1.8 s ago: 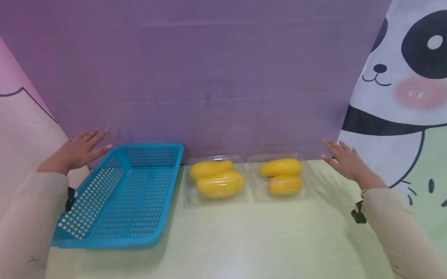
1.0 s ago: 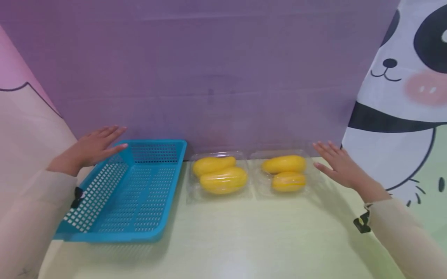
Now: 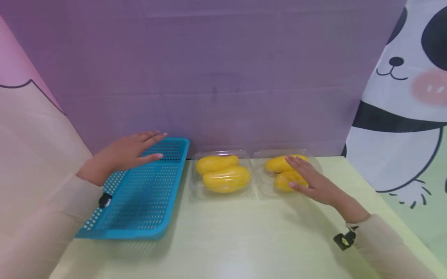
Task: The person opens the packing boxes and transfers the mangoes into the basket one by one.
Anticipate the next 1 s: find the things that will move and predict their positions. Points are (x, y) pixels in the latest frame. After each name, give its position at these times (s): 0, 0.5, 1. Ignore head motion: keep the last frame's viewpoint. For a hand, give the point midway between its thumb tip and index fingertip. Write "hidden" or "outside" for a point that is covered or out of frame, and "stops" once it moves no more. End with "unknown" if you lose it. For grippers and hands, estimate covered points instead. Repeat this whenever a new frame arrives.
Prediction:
left hand: (165, 147) (180, 151) (193, 153)
right hand: (289, 171) (272, 177) (259, 176)

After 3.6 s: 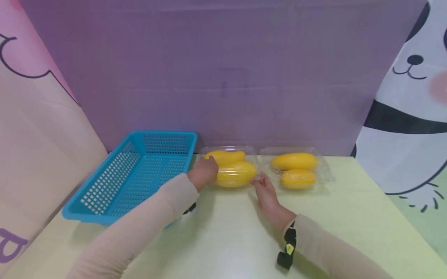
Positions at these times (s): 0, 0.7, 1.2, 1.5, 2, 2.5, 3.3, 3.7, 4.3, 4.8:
left hand: (211, 165) (210, 164) (210, 166) (210, 165) (210, 166) (210, 167) (212, 167) (208, 163) (208, 174) (208, 173)

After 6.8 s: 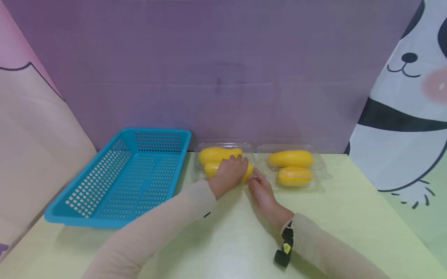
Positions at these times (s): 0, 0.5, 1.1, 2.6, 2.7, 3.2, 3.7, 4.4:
left hand: (244, 165) (247, 163) (248, 166) (246, 166) (245, 166) (244, 167) (241, 163) (238, 137)

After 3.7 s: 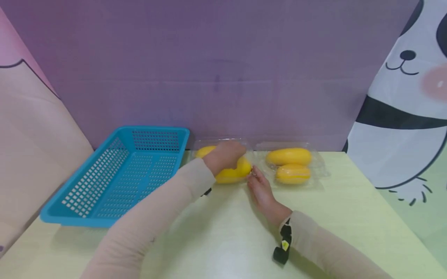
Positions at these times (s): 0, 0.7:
left hand: (240, 161) (237, 135)

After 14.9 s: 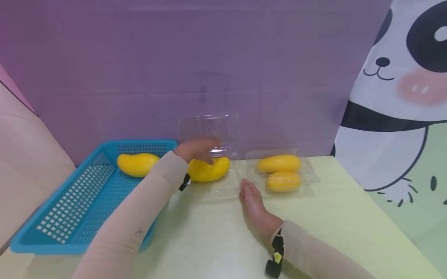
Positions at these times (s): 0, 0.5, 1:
left hand: (219, 155) (218, 163) (217, 168)

